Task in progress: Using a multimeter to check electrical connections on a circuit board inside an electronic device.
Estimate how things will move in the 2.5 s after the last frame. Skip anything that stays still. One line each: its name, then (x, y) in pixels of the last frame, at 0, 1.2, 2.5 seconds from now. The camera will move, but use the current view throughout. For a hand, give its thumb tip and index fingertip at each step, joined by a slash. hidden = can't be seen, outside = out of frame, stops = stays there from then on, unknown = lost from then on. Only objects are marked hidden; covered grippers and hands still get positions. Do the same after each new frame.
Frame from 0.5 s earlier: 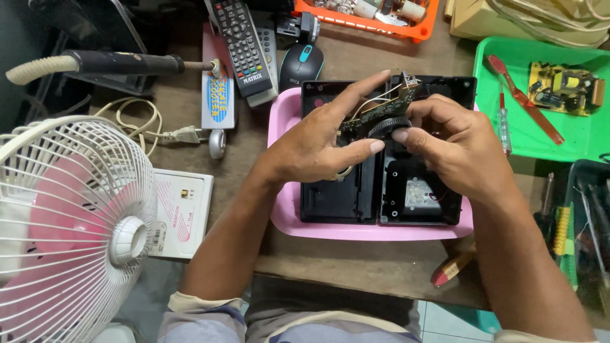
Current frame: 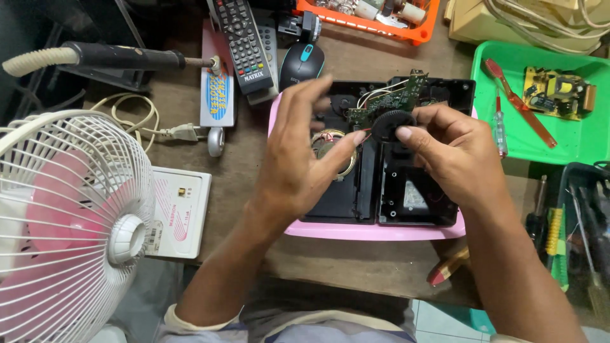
green circuit board with black dial wheel: (389, 111) (385, 160) (400, 141)
left hand: (359, 137)/(330, 77) (383, 177)/(367, 142) (352, 159)/(353, 155)
right hand: (401, 131)/(404, 125) (385, 184)/(394, 162) (400, 163)/(410, 157)

